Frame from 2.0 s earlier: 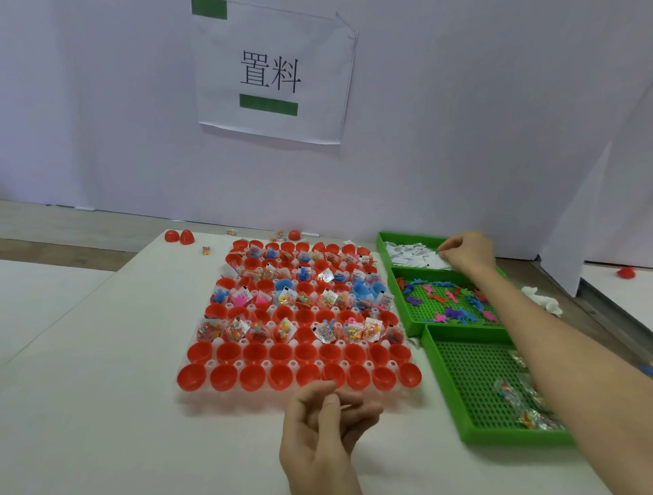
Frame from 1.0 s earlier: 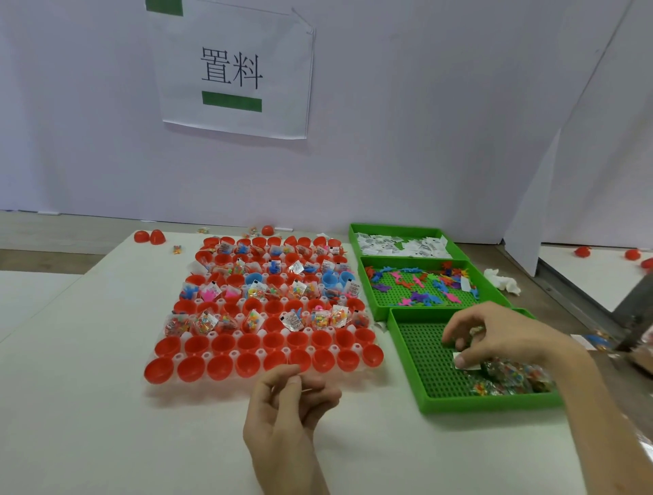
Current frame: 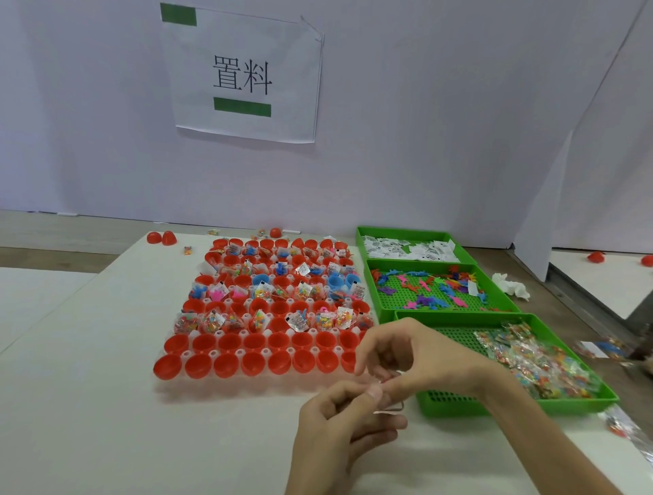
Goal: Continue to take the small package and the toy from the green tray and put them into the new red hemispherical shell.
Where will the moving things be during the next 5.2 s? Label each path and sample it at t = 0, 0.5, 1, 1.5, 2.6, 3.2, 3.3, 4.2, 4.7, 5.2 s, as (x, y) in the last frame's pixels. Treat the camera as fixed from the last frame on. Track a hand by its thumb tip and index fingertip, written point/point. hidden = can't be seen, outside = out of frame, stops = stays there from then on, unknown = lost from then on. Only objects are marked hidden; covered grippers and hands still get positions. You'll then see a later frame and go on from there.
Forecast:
white paper slip: (391, 400) (389, 396) (358, 373) (324, 366) (319, 359) (299, 349) (295, 322) (268, 324) (272, 322) hidden
pink plastic toy: (411, 305) (411, 305) (388, 293) (327, 367) (323, 360) (302, 350) (298, 322) hidden hidden (278, 328)
left hand: (385, 393)/(391, 401) (376, 388)/(388, 394) (343, 369)/(355, 368) (317, 361)/(324, 355) (324, 360)/(328, 348) (301, 360)/(307, 344) (289, 360)/(302, 345) (271, 367)/(301, 366) (273, 368)/(303, 369) (271, 366)/(304, 375)
right hand: (371, 397)/(356, 372) (400, 287)/(406, 292) (390, 291)/(388, 289) (329, 364)/(326, 356) (324, 360)/(325, 351) (300, 345)/(301, 339) (294, 316)/(294, 311) (278, 315)/(270, 314) (269, 316)/(268, 311) (262, 297)/(269, 294)

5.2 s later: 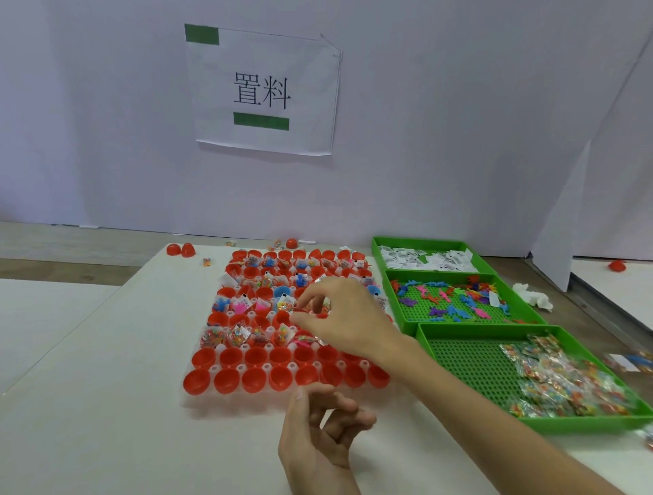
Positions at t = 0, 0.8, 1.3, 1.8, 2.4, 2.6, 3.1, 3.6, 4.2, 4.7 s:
white paper slip: hidden hidden hidden hidden (426, 284) (415, 305) (436, 278) (451, 282) (369, 355) (380, 333)
dark blue plastic toy: hidden hidden hidden hidden hidden hidden (441, 295) (454, 298) (376, 381) (363, 375)
left hand: (301, 382)/(336, 391) (314, 378)/(340, 402) (319, 379)/(341, 403) (319, 380)/(340, 403) (316, 379)/(342, 399) (315, 379)/(343, 397) (313, 380)/(342, 397) (313, 382)/(341, 400) (377, 390)/(371, 370) (362, 383)/(363, 371)
right hand: (288, 310)/(294, 308) (407, 277)/(392, 266) (402, 273)/(399, 271) (395, 293)/(390, 292) (420, 286)/(422, 285) (413, 312)/(412, 311) (434, 283)/(437, 280) (446, 286)/(449, 283) (367, 372)/(369, 365) (378, 344)/(384, 344)

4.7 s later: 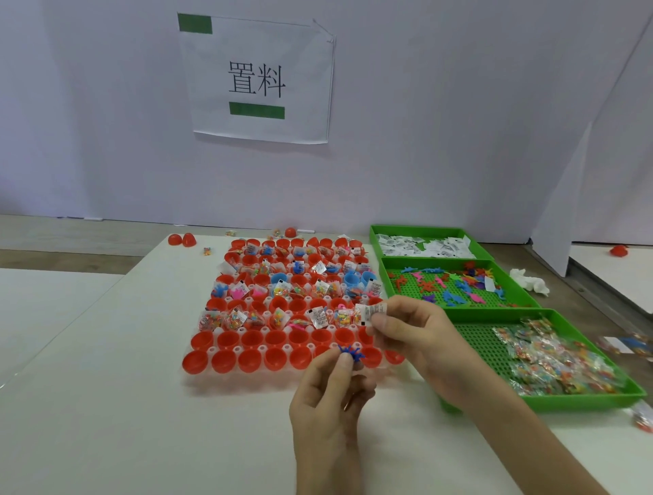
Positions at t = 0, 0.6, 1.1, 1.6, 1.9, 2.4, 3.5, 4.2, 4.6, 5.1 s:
white paper slip: (366, 313) (370, 320) (373, 324) (370, 364) (372, 359) (372, 370) (366, 369) (363, 377) (364, 369) (370, 364)
white paper slip: (377, 310) (453, 302) stops
clear packet of colorful pieces: hidden hidden hidden hidden hidden hidden (434, 323) (366, 380) (366, 372) (374, 368)
left hand: (350, 361)/(351, 350) (352, 363)/(354, 354) (360, 362)/(365, 356) (352, 363)/(348, 353) (374, 365)/(373, 353) (366, 367)/(367, 360) (363, 367)/(363, 361) (363, 375)/(357, 379) (359, 363)/(364, 357) (376, 374)/(372, 365)
right hand: (364, 323)/(371, 324) (453, 297)/(461, 276) (372, 330)/(368, 310) (363, 381)/(373, 358) (363, 373)/(377, 358) (484, 333)/(499, 323) (431, 320)/(434, 310) (365, 356)/(366, 355) (364, 344)/(362, 349) (375, 375)/(361, 350)

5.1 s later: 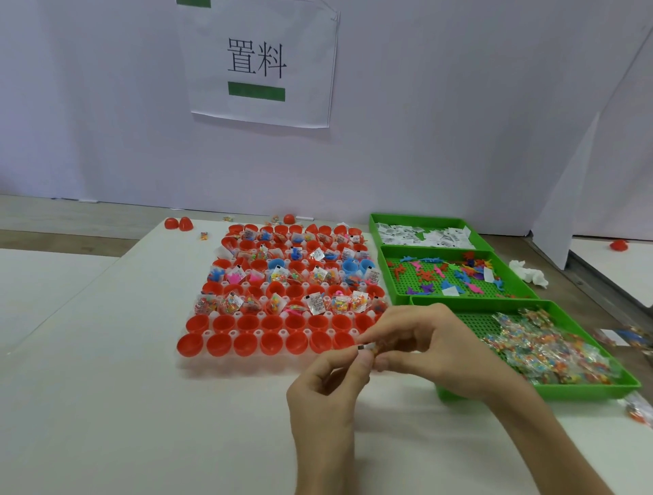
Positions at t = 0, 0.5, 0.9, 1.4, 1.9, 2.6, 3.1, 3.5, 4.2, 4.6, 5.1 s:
white paper slip: (367, 349) (402, 314) (393, 330) stops
clear packet of colorful pieces: (370, 353) (405, 316) (397, 332) (393, 337) stops
white paper slip: hidden hidden hidden hidden hidden hidden hidden hidden (419, 227) (423, 273) (428, 277)
left hand: (373, 359)/(369, 351) (402, 367)/(414, 345) (426, 391)/(414, 334) (425, 390)/(414, 336) (423, 391)/(417, 339) (420, 390)/(416, 341) (421, 391)/(424, 349) (428, 405)/(436, 397) (429, 405)/(432, 384) (434, 407)/(436, 384) (432, 406)/(435, 374)
right hand: (371, 361)/(358, 336) (398, 323)/(400, 312) (388, 336)/(389, 327) (386, 335)/(387, 334) (380, 334)/(388, 334) (380, 335)/(392, 332) (432, 280)/(427, 274) (430, 254)/(409, 236) (414, 222)/(418, 242) (419, 279)/(424, 284) (423, 286)/(434, 288)

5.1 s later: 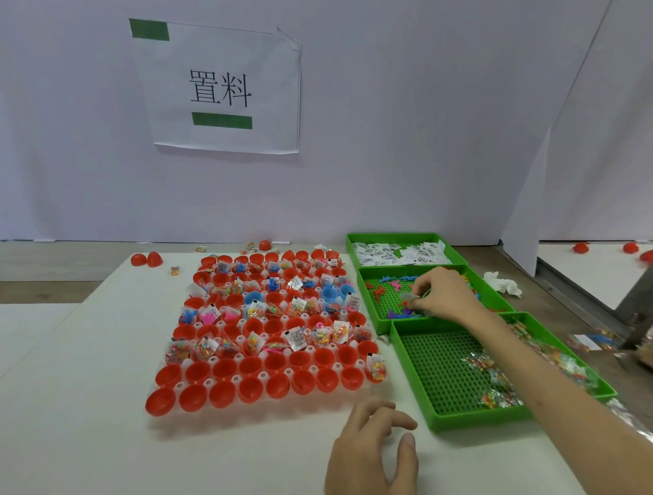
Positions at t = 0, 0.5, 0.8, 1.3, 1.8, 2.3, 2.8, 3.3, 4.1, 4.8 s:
white paper slip: (408, 298) (412, 309) (417, 286) (382, 368) (369, 366) (340, 388) (340, 395) (344, 395) (342, 393) (353, 378)
red plastic toy: hidden (412, 311) (412, 291) (360, 384) (345, 386) (327, 384) (322, 382) (325, 387) hidden hidden
clear packet of colorful pieces: hidden hidden hidden hidden hidden hidden hidden (470, 358) (353, 398) (352, 385)
left hand: (421, 445)/(421, 411) (424, 446)/(423, 412) (419, 442)/(418, 410) (354, 389)/(358, 378) (341, 400)/(331, 381) (328, 393)/(327, 376) (329, 392)/(322, 379) (336, 395)/(334, 379) (338, 394)/(339, 383) (346, 396)/(343, 380)
right hand: (404, 307)/(414, 309) (407, 315)/(411, 314) (407, 291)/(412, 287) (364, 389)/(365, 375) (355, 380)/(354, 380) (329, 386)/(342, 409) (374, 362)/(371, 364) (469, 368)/(459, 352) (351, 407)/(360, 389) (343, 406)/(368, 386)

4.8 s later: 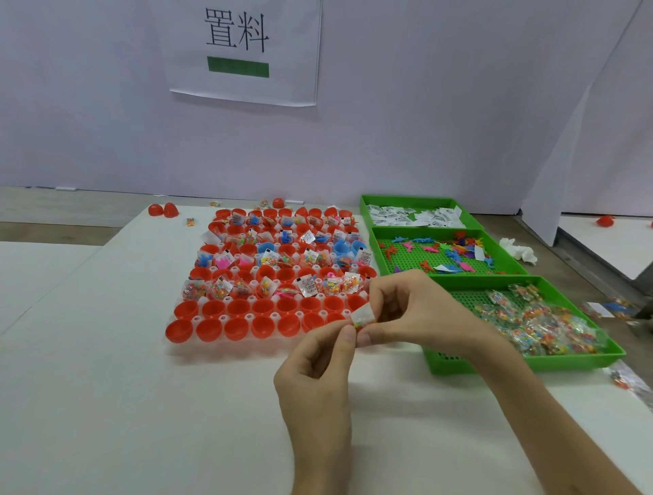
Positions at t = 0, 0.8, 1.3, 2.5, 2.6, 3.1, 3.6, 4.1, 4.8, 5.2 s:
left hand: (355, 330)/(353, 316) (351, 328)/(361, 320) (365, 333)/(374, 322) (366, 345)/(352, 311) (368, 344)/(352, 311) (371, 348)/(358, 313) (370, 347)/(354, 309) (367, 346)/(354, 311) (370, 351)/(392, 347) (372, 352)/(392, 352)
right hand: (352, 342)/(377, 325) (350, 342)/(372, 338) (358, 345)/(382, 338) (361, 318)/(365, 312) (358, 318)/(363, 313) (355, 312)/(359, 305) (355, 315)/(359, 311) (358, 312)/(360, 301) (418, 268)/(426, 262) (439, 257)/(426, 253)

